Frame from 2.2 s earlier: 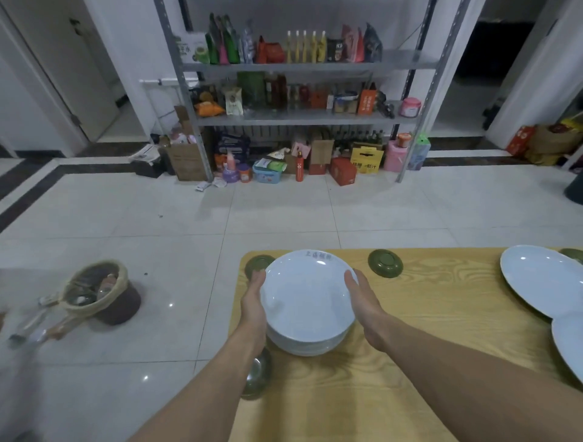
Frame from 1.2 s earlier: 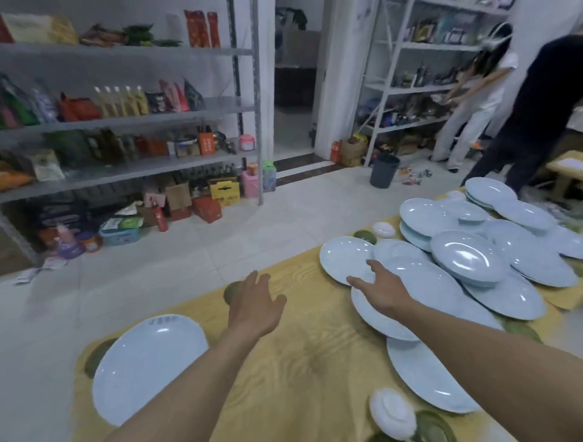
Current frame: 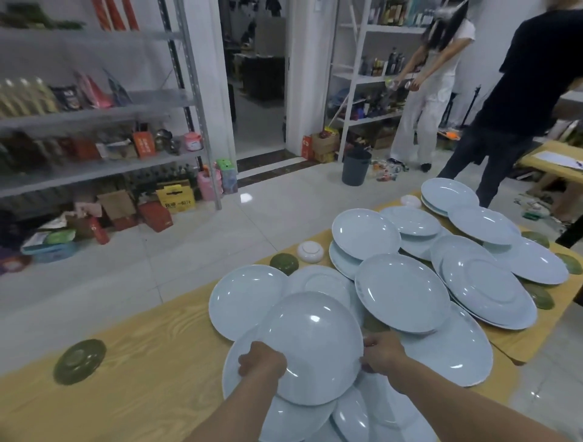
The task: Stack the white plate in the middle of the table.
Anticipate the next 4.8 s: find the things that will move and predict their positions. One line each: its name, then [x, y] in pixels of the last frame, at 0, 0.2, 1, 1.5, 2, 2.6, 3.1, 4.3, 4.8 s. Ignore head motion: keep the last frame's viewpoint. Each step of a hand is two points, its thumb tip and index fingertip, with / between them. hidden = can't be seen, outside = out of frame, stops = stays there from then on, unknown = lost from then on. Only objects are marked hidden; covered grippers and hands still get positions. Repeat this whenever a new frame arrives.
white round plate: [310, 348] [306, 349] outside outside outside outside outside outside hidden
white round plate: [402, 293] [402, 293] [402, 293] [402, 293] [402, 293] [402, 293] [398, 293] [138, 431] outside
left hand: [280, 358]/[260, 351] [259, 356]/[236, 355] outside outside [211, 344]/[205, 301] [399, 291]/[387, 265] [375, 301]/[366, 296] outside outside
right hand: [363, 363]/[361, 360] [359, 364]/[354, 358] [203, 427]/[208, 412] outside [311, 368]/[329, 317] [456, 299]/[465, 277] [448, 305]/[448, 302] [193, 435]/[203, 427] outside

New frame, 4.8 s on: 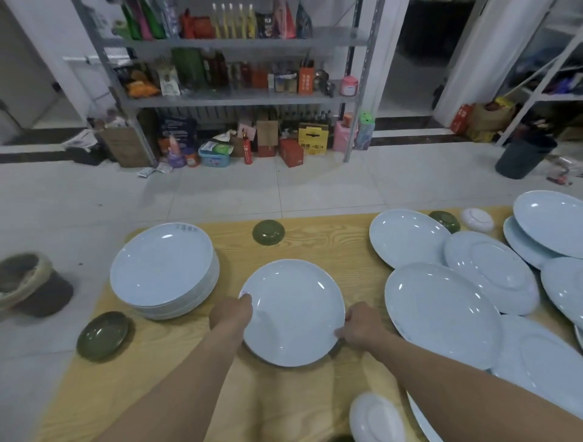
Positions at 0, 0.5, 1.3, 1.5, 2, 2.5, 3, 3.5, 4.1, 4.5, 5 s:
white round plate: [292, 312] [280, 310] [280, 310] [280, 310] [280, 310] hidden hidden hidden hidden hidden hidden
white round plate: [443, 316] [443, 316] [446, 315] [418, 299] [304, 306] [298, 301] stops
left hand: [244, 294]/[241, 306] [367, 279]/[354, 243] [401, 291]/[385, 299] [366, 278]/[356, 288] [259, 285]/[252, 298] [261, 281]/[245, 290] [543, 232]/[523, 207] outside outside outside outside
right hand: [338, 335]/[349, 329] [436, 298]/[441, 257] [501, 319]/[501, 317] [472, 302]/[468, 300] [359, 306]/[359, 304] [350, 302]/[353, 289] outside outside outside outside outside

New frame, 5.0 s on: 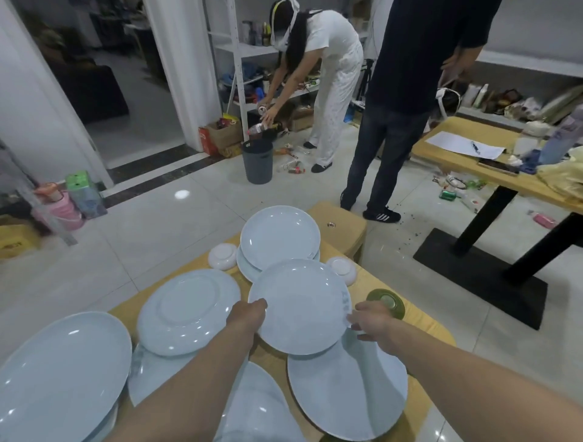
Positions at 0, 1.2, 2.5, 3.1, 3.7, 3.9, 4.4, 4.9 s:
white round plate: [300, 306] [202, 357] hidden hidden hidden hidden hidden hidden
left hand: [265, 301]/[257, 308] [120, 370]/[119, 379] unknown
right hand: [348, 319]/[352, 317] [272, 395]/[265, 372] unknown

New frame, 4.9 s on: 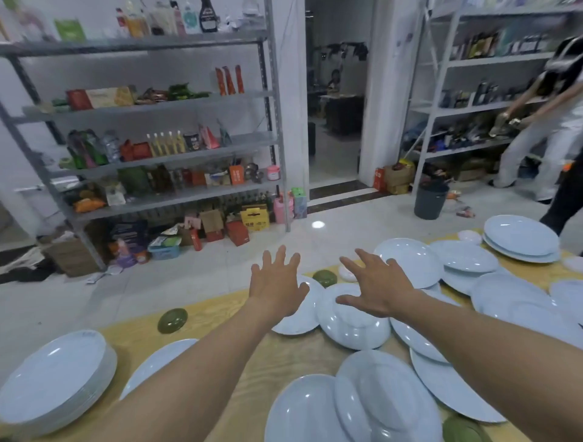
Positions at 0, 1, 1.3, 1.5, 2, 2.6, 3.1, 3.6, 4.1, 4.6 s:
white round plate: [521, 234] [521, 234] [521, 234] [521, 234] [521, 234] [523, 235] [529, 225] [522, 214] [464, 243] [368, 274]
left hand: [306, 278]/[296, 249] outside/[578, 189] [580, 212]/[563, 188] [561, 209]/[541, 190] [534, 223]/[514, 214] [507, 231]/[498, 240] [505, 225]/[502, 230] [489, 217]/[491, 218] [429, 257]/[427, 248] [335, 308]/[333, 301]
right hand: [335, 294]/[341, 252] outside outside [582, 222]/outside [559, 227]/[564, 218] [563, 246]/[554, 241] [567, 235]/[558, 226] [563, 228]/[558, 219] [509, 259]/[503, 256] [410, 277]/[399, 270]

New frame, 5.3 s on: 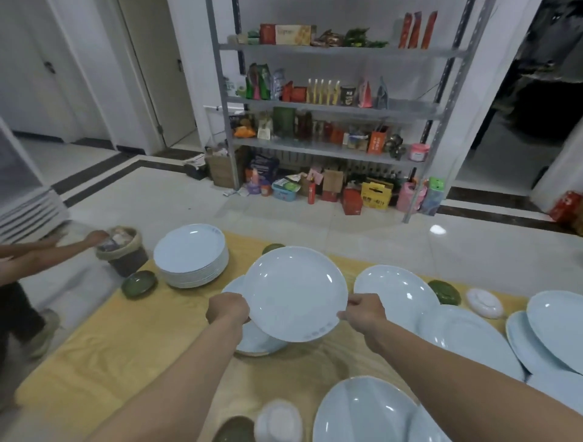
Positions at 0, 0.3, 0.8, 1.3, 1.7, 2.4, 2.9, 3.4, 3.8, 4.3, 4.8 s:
white round plate: [295, 293] [264, 306] [257, 310] [246, 307] stops
left hand: [240, 309]/[242, 303] [212, 319]/[217, 318] [202, 319]/[210, 322] [330, 289]/[325, 260] outside/[578, 287] outside outside outside outside outside outside
right hand: [341, 315]/[336, 303] [302, 323]/[296, 315] [295, 326]/[287, 320] [353, 325]/[364, 295] outside outside outside outside outside outside outside

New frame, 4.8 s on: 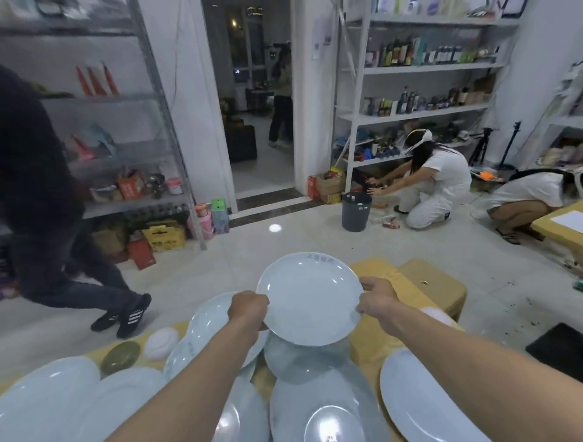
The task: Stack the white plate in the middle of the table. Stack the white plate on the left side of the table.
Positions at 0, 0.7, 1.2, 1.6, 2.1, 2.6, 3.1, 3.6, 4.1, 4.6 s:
white round plate: [310, 298] [61, 384] outside outside outside outside stops
white round plate: [219, 326] [219, 326] [219, 326] [219, 326] [219, 326] [219, 326] [219, 326] [219, 326] [228, 334] [234, 337]
left hand: [263, 303]/[265, 300] outside outside outside outside outside outside/[56, 380] [212, 374]/[206, 331] [182, 331]/[182, 341] [193, 338]/[196, 346]
right hand: [361, 307]/[352, 286] [106, 388]/[99, 354] outside outside outside outside outside/[151, 369] [270, 389]/[298, 334] [270, 329]/[284, 319] [265, 334]/[264, 325]

